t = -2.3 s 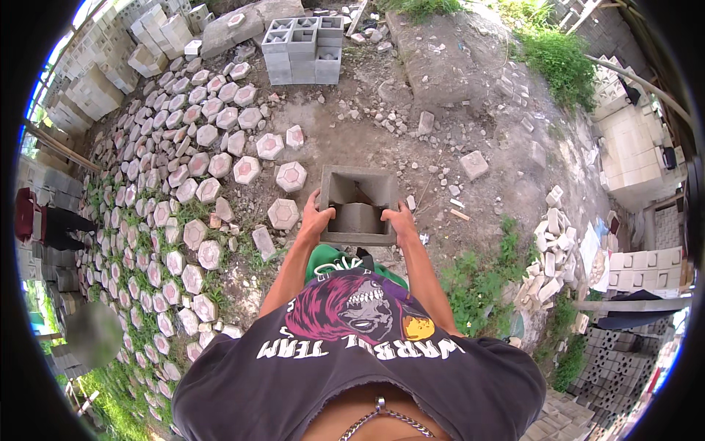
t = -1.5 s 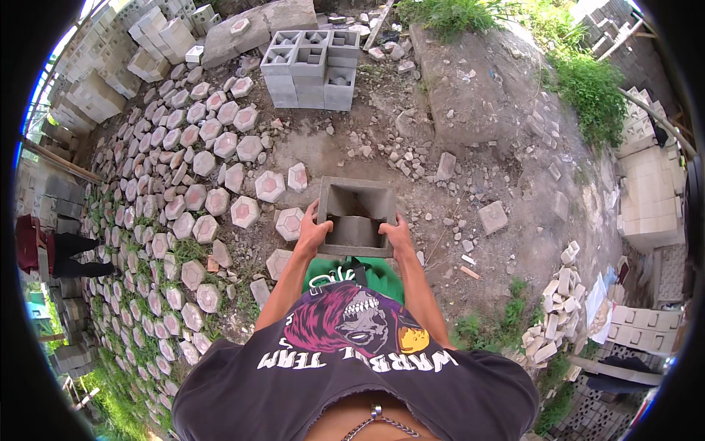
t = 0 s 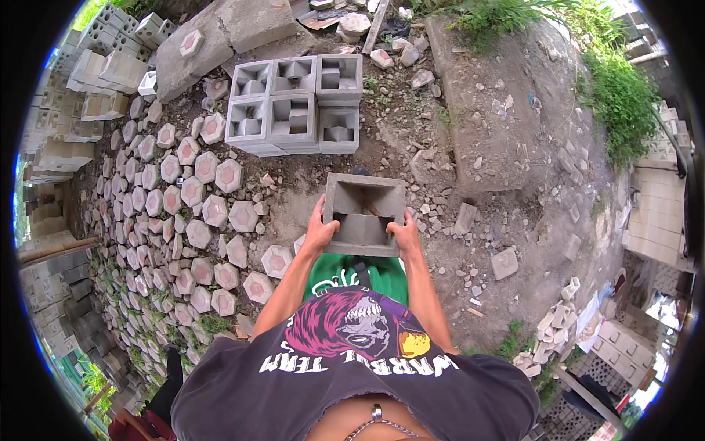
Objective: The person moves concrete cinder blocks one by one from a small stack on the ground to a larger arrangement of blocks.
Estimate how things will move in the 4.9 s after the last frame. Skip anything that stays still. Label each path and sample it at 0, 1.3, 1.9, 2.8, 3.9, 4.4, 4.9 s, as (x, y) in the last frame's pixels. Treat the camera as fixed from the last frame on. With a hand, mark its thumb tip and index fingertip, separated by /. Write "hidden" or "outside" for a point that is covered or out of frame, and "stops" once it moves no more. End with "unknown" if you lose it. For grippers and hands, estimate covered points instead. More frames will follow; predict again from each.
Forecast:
dark gray concrete block: (365, 214) (350, 137) (348, 125) (349, 130) (341, 128) stops
left hand: (337, 227)/(327, 194) (336, 149)/(328, 136) (333, 136)/(328, 128) (322, 167)/(335, 164) (338, 146)/(328, 143) (334, 147)/(325, 146) (319, 151)/(330, 153)
right hand: (388, 228)/(396, 206) (368, 153)/(374, 143) (366, 134)/(369, 127) (378, 119)/(370, 127) (368, 117)/(359, 122) (367, 115)/(357, 121) (359, 124)/(363, 125)

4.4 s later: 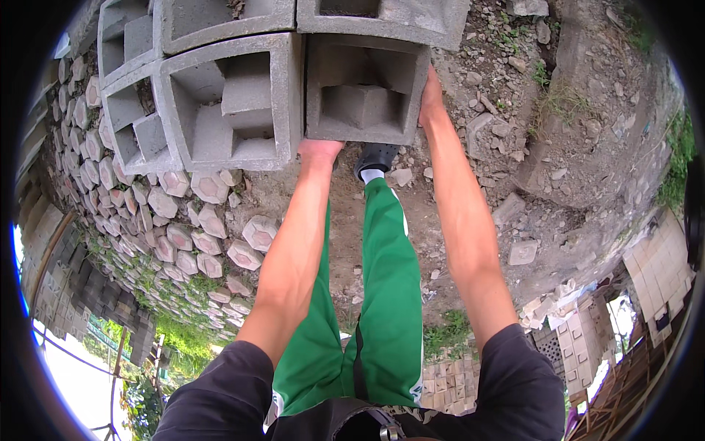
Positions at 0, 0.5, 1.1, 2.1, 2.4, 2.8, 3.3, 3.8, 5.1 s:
dark gray concrete block: (365, 89) (361, 90) (381, 114) (381, 114) (381, 114) (381, 114) hidden hidden hidden
left hand: (346, 117)/(326, 103) (313, 133)/(336, 124) (369, 208)/(369, 196) (429, 352)/(428, 319) (396, 373)/(392, 352) (415, 389)/(410, 373) (398, 401)/(392, 385) (386, 391)/(383, 382) (341, 405)/(340, 400)
right hand: (429, 60)/(402, 60) (411, 86)/(416, 79) (405, 215)/(404, 190) (392, 376)/(398, 354) (363, 384)/(369, 367) (348, 382)/(358, 372) (313, 387)/(321, 383) (316, 386)/(319, 384) (302, 399)/(304, 398)

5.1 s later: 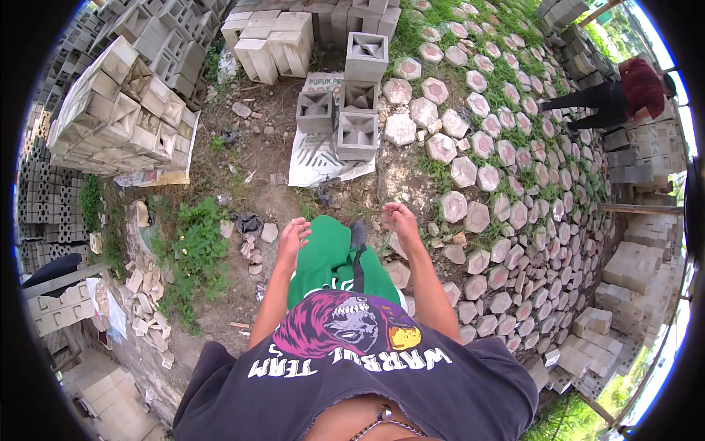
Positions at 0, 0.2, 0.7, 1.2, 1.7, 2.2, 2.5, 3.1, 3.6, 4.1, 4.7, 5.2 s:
light gray concrete block: (357, 132) (357, 132) (357, 132) (357, 132) (358, 140) (359, 141) (358, 148) (360, 150) (361, 159) (358, 128) (355, 105) (306, 113)
left hand: (299, 226)/(303, 219) (306, 193)/(310, 189) (327, 134)/(330, 137) (342, 133)/(338, 129) (346, 136)/(339, 132) (350, 137)/(340, 137) (350, 143)/(341, 145) (348, 143)/(340, 149) (348, 154)/(345, 162) (334, 119)/(329, 131) (327, 102)/(328, 108) (276, 126)/(284, 131)
right hand: (392, 214)/(386, 206) (391, 188)/(385, 180) (387, 137)/(382, 134) (378, 131)/(381, 133) (369, 133)/(380, 136) (367, 135)/(374, 135) (368, 141)/(375, 141) (370, 141)/(375, 143) (370, 148)/(376, 147) (374, 114)/(380, 113) (378, 90)/(376, 85) (321, 89)/(316, 82)

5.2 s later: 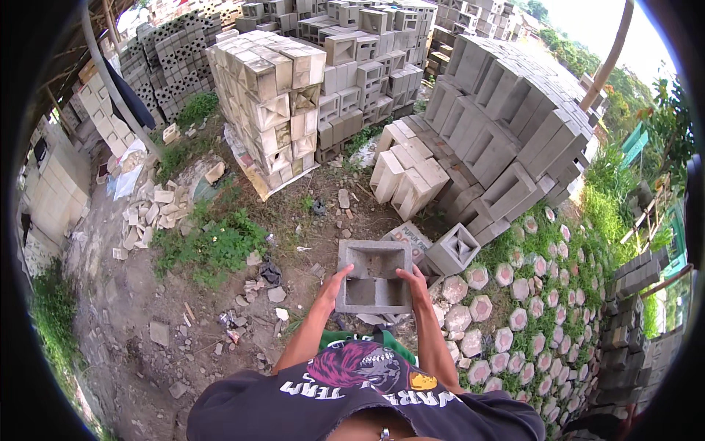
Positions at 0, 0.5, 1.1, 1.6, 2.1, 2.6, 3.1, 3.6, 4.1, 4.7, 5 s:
light gray concrete block: (374, 276) (262, 292) (222, 334) (223, 362) (229, 387) (222, 422) outside outside outside outside outside
left hand: (349, 268)/(352, 270) (236, 300)/(243, 300) (212, 359)/(223, 358) (225, 385)/(237, 381) (240, 410)/(246, 403) outside/(242, 437) outside outside outside outside outside
right hand: (397, 272)/(400, 260) (272, 274)/(271, 263) (213, 315)/(211, 308) (206, 346)/(204, 349) (207, 376)/(206, 379) (202, 412)/(202, 411) (194, 438)/(194, 436) outside outside outside outside

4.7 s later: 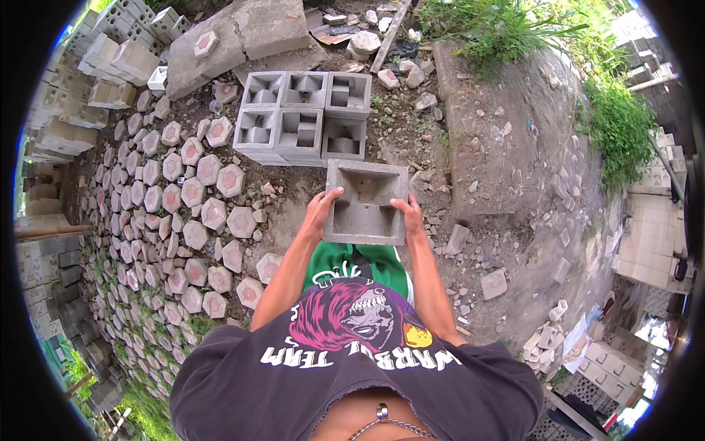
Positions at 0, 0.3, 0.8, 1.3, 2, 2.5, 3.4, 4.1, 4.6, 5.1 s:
light gray concrete block: (366, 202) (369, 169) (363, 148) (357, 140) (355, 140) (353, 139) (354, 143) (347, 141) stops
left hand: (341, 190)/(341, 193) (345, 160)/(341, 166) (344, 147)/(336, 151) (341, 142)/(332, 144) (340, 139)/(329, 144) (337, 136)/(331, 142) (321, 165)/(336, 155) (312, 156)/(324, 148) (307, 172)/(325, 163) (314, 152)/(326, 143)
right hand: (393, 201)/(398, 187) (394, 168)/(399, 158) (383, 152)/(391, 145) (373, 140)/(379, 139) (372, 141)/(376, 141) (370, 141)/(377, 141) (384, 127)/(369, 133) (376, 127)/(364, 134) (367, 145)/(364, 156) (372, 149)/(361, 151)

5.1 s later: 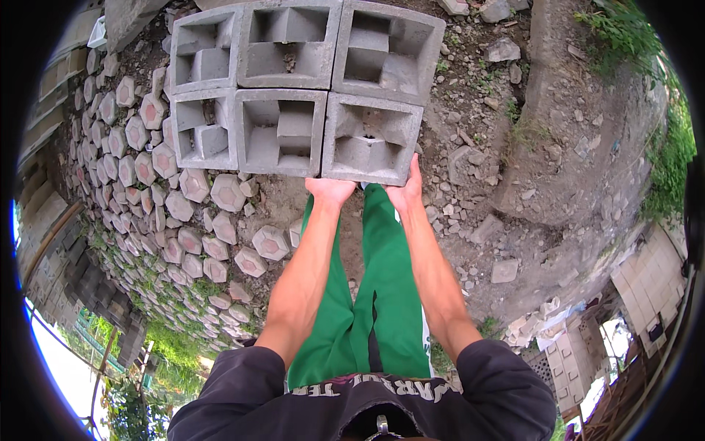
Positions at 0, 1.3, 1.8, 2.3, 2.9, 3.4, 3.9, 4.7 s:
left hand: (312, 156)/(334, 136) (404, 253)/(392, 189) (392, 371)/(427, 324) (436, 396)/(461, 382) (385, 407)/(394, 401) (350, 414)/(353, 410) (339, 417)/(339, 414) (310, 421)/(311, 419)
right hand: (417, 154)/(396, 146) (447, 247)/(462, 199) (440, 347)/(482, 305) (420, 398)/(436, 384) (360, 411)/(361, 409) (324, 409)/(317, 406) (319, 416)/(312, 412) (293, 419)/(288, 415)

